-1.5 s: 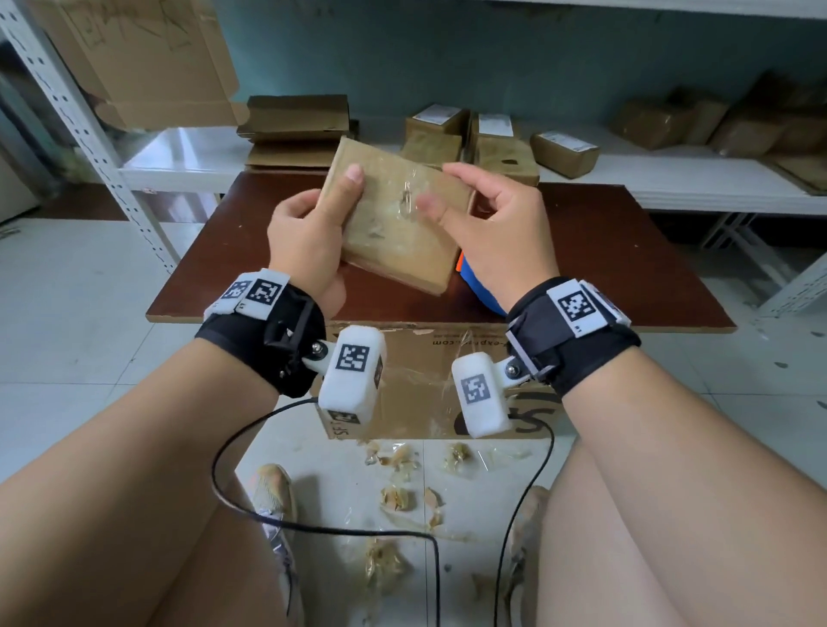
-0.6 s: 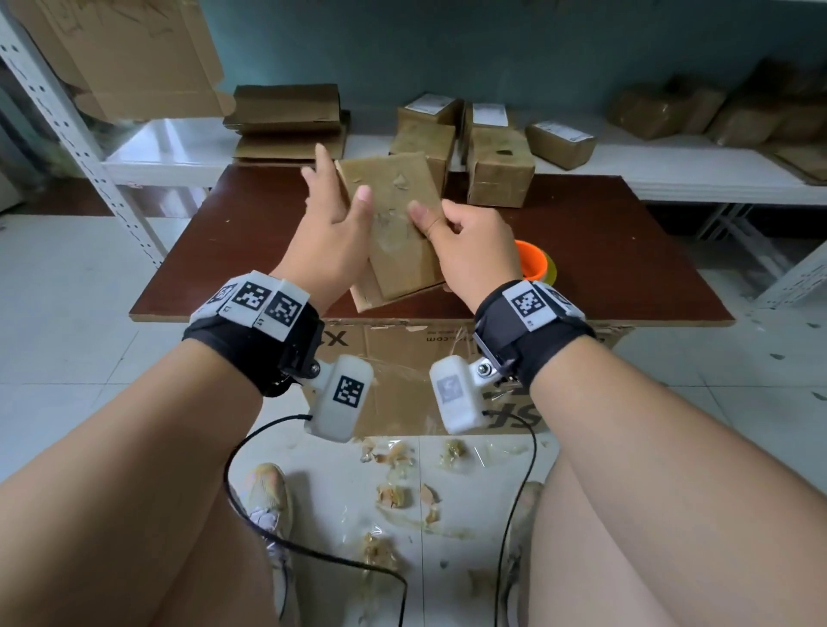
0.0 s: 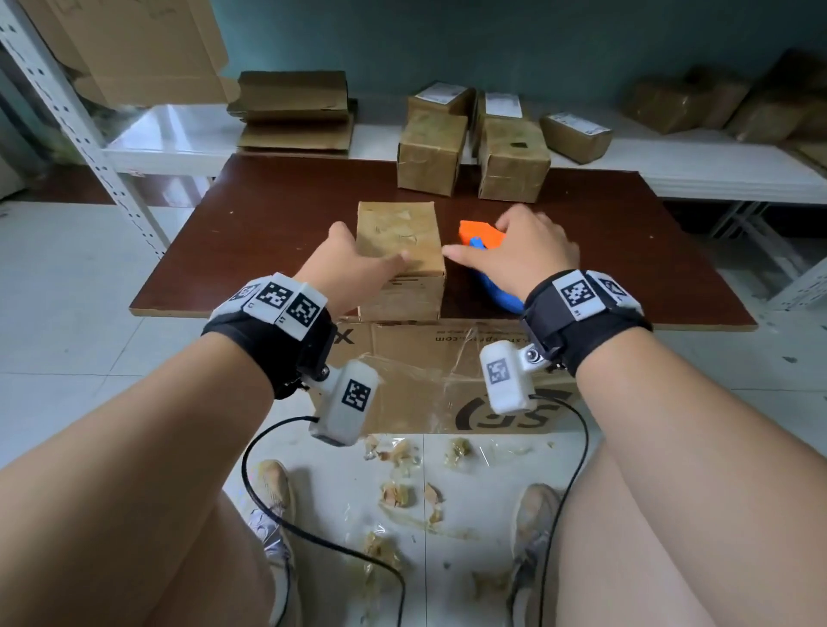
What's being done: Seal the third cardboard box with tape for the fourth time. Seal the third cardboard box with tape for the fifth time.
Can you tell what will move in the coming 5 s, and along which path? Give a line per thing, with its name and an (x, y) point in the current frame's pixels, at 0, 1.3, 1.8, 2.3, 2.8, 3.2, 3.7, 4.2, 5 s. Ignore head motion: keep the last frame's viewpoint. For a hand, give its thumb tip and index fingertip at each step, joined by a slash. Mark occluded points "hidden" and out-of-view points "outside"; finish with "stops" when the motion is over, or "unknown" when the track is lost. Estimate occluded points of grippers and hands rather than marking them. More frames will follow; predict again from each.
small brown cardboard box: (401, 259) (427, 252) stops
blue and orange tape dispenser: (494, 262) (481, 213) (481, 266) (478, 287) (474, 298) (488, 310) (554, 326) (594, 283) (534, 261)
strip of clear tape: hidden hidden hidden hidden hidden hidden (384, 268) (453, 233) (486, 273)
left hand: (405, 250)/(359, 241) (380, 158)/(439, 192) (418, 213)/(430, 221) (413, 255)/(427, 269) (392, 250)/(410, 258) (392, 249)/(406, 262) (300, 215)/(308, 219) (364, 201)/(366, 209) (479, 306)/(481, 308)
right hand: (447, 243)/(498, 232) (484, 178)/(455, 222) (461, 266)/(546, 302) (461, 295)/(544, 319) (453, 300)/(538, 320) (455, 292)/(549, 322) (527, 319)/(608, 339) (559, 274)/(632, 306) (503, 256)/(554, 280)

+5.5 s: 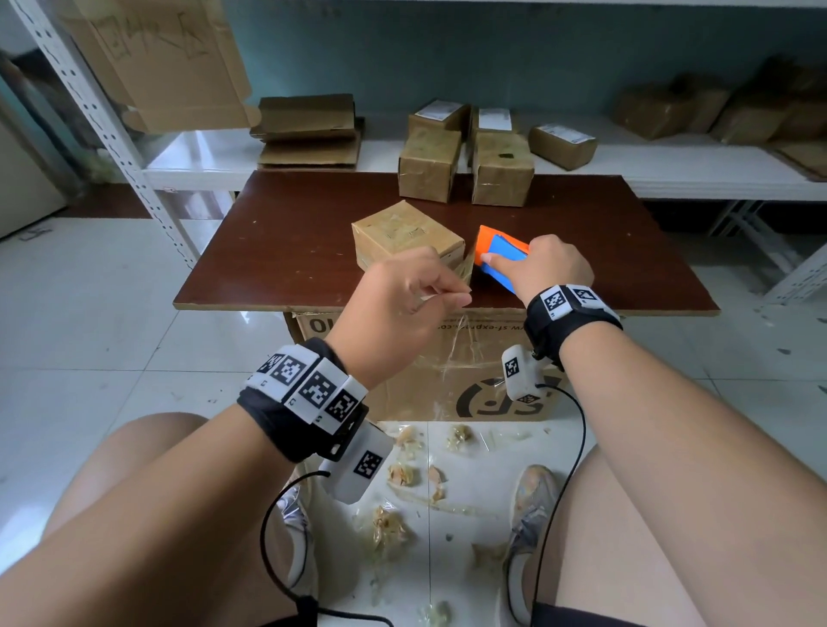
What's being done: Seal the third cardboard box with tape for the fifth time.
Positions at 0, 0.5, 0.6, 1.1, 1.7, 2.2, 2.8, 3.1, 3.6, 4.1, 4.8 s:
blue and orange tape dispenser: (507, 256) (540, 253) (543, 254) (553, 243) stops
strip of clear tape: (468, 271) (523, 292) (484, 309) (432, 272) (401, 232) (420, 224) (392, 208) (398, 213) (409, 205) (416, 208) (417, 219)
left hand: (457, 297)/(458, 300) (519, 310)/(513, 312) (478, 279)/(474, 284) (423, 229)/(415, 239) (339, 150)/(339, 157) (350, 193)/(352, 193) (308, 183)/(311, 186) (310, 178)/(311, 184) (328, 194)/(321, 185) (334, 195)/(333, 196) (334, 201)/(335, 210)
right hand: (484, 252)/(529, 271) (513, 254)/(560, 265) (515, 257)/(567, 271) (421, 312)/(429, 285) (459, 289)/(487, 315) (485, 227)/(482, 259) (471, 217)/(484, 231) (481, 232)/(503, 237) (489, 200)/(501, 215) (495, 194)/(511, 199) (498, 210)/(507, 225)

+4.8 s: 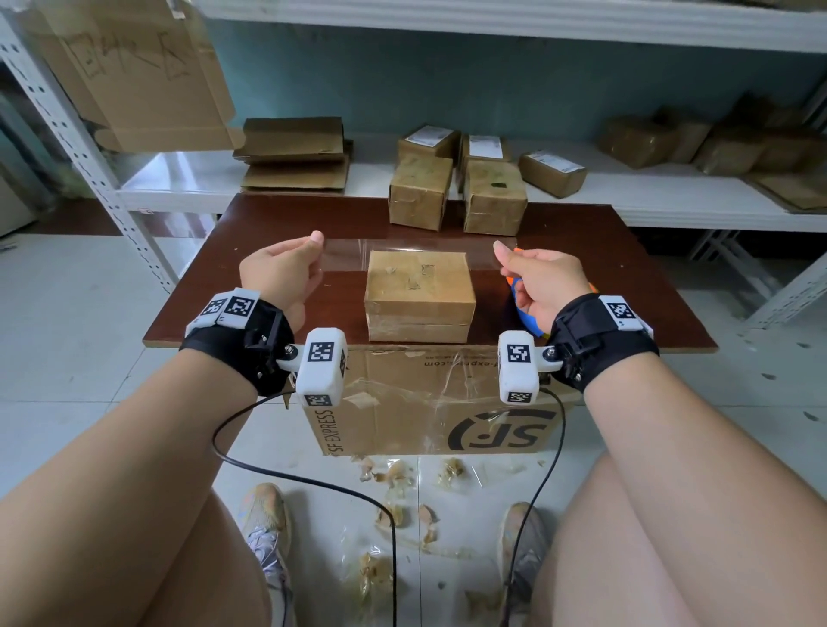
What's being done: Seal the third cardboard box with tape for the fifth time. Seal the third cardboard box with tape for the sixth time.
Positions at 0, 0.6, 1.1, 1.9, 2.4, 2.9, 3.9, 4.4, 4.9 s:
small brown cardboard box: (420, 296) (420, 296) (420, 296) (420, 296) (420, 296) (419, 302) (430, 282) (436, 289) (419, 326)
blue and orange tape dispenser: (530, 308) (530, 308) (530, 308) (530, 308) (530, 308) (530, 308) (530, 308) (530, 308) (550, 287)
strip of clear tape: (411, 255) (408, 266) (414, 272) (418, 270) (418, 271) (416, 277) hidden hidden hidden
left hand: (322, 235)/(323, 244) (324, 247)/(317, 261) (330, 259)/(334, 274) (348, 275)/(351, 285) (358, 295)/(356, 288) (341, 289)/(356, 281) (397, 291)/(384, 289) (401, 298)/(385, 302) (388, 286)/(377, 291)
right hand: (495, 246)/(504, 261) (491, 263)/(494, 273) (499, 264)/(502, 275) (480, 285)/(480, 297) (481, 306)/(470, 310) (482, 287)/(482, 280) (430, 254)/(470, 232) (432, 259)/(460, 259) (509, 298)/(552, 273)

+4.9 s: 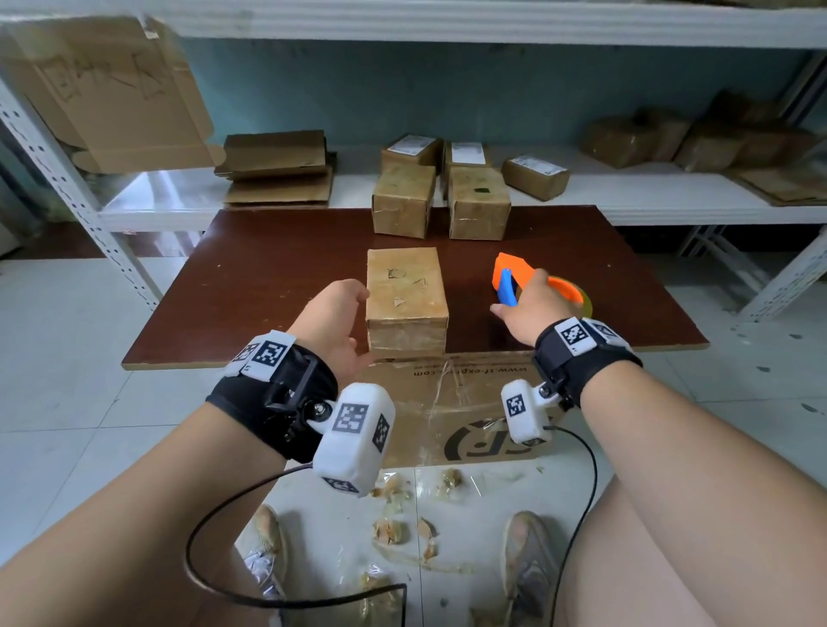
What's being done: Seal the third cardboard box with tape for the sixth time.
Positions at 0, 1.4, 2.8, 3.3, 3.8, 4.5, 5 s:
blue and orange tape dispenser: (536, 290) (405, 254) (466, 325) (545, 324) (527, 302) (509, 299) (537, 298)
strip of clear tape: hidden hidden hidden (371, 272) (471, 291) (468, 320) (460, 319)
left hand: (370, 296)/(361, 301) (275, 206)/(362, 237) (388, 275)/(394, 279) (247, 212)/(252, 216) (444, 303)/(443, 304) (469, 364)/(472, 363) (545, 392)/(541, 396)
right hand: (496, 302)/(539, 275) (436, 223)/(446, 296) (467, 326)/(501, 339) (550, 329)/(590, 341) (519, 299)/(562, 323) (500, 290)/(538, 312) (514, 298)/(554, 310)

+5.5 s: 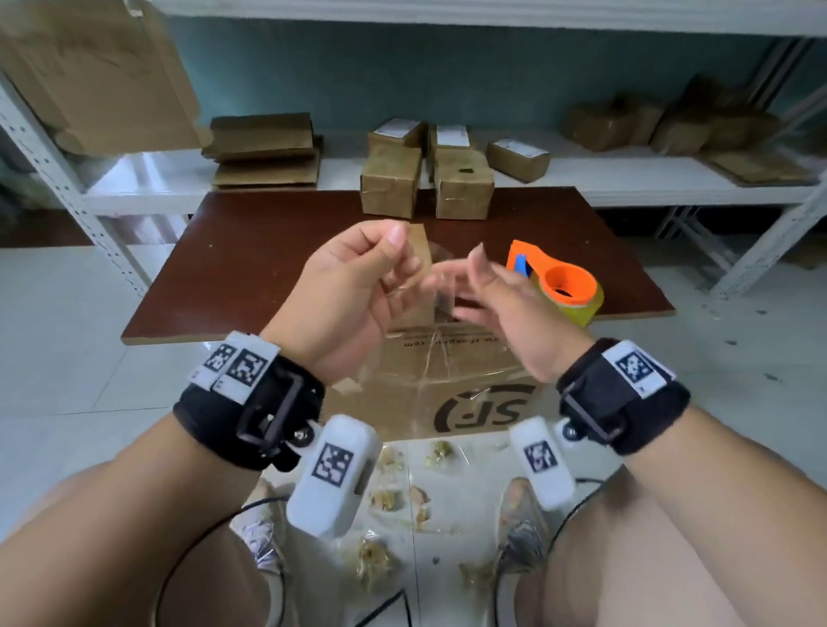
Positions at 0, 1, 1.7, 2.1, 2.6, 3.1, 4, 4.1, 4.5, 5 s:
strip of clear tape: (437, 278) (382, 258) (392, 235) (391, 243) (384, 243) (390, 245) stops
left hand: (404, 236)/(408, 245) (270, 194)/(272, 201) (297, 219)/(303, 222) (302, 232)/(301, 238) (291, 236)/(292, 240) (301, 245)/(301, 249) (303, 245)/(300, 251) (303, 247)/(301, 253) (317, 255)/(312, 269) (333, 269)/(329, 276)
right hand: (470, 245)/(430, 272) (487, 293)/(493, 301) (475, 219)/(479, 232) (469, 223)/(473, 238) (461, 219)/(467, 233) (468, 221)/(475, 234) (467, 237)/(472, 248) (467, 239)/(472, 249) (465, 246)/(468, 259) (454, 261)/(456, 274)

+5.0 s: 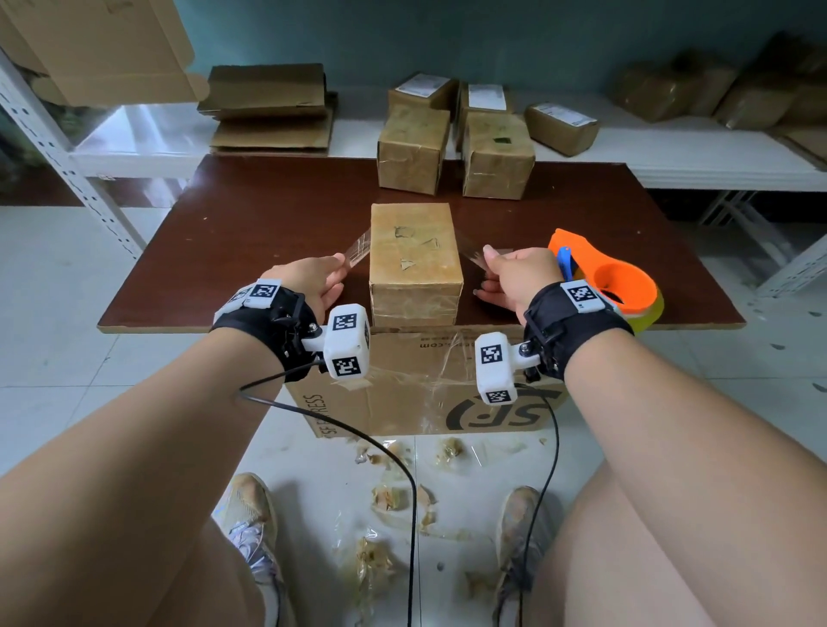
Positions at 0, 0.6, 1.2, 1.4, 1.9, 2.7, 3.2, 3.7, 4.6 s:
small brown cardboard box: (415, 264) (415, 264) (410, 239) (419, 202) (456, 187) (490, 184) (443, 195) (403, 207) (408, 177)
strip of clear tape: (413, 235) (412, 235) (409, 207) (419, 176) (453, 164) (446, 177) (424, 183) hidden hidden
left hand: (342, 254)/(337, 262) (355, 265)/(354, 262) (344, 252)/(344, 250) (331, 195)/(332, 198) (357, 190)/(356, 190) (339, 166)/(350, 178) (341, 200)/(359, 207) (369, 218)/(364, 213) (379, 141)/(412, 176)
right hand: (484, 252)/(486, 268) (465, 263)/(462, 270) (477, 252)/(470, 263) (479, 239)/(470, 244) (556, 149)/(482, 190) (517, 182)/(534, 194) (467, 198)/(499, 192) (425, 202)/(475, 190) (476, 167)/(494, 180)

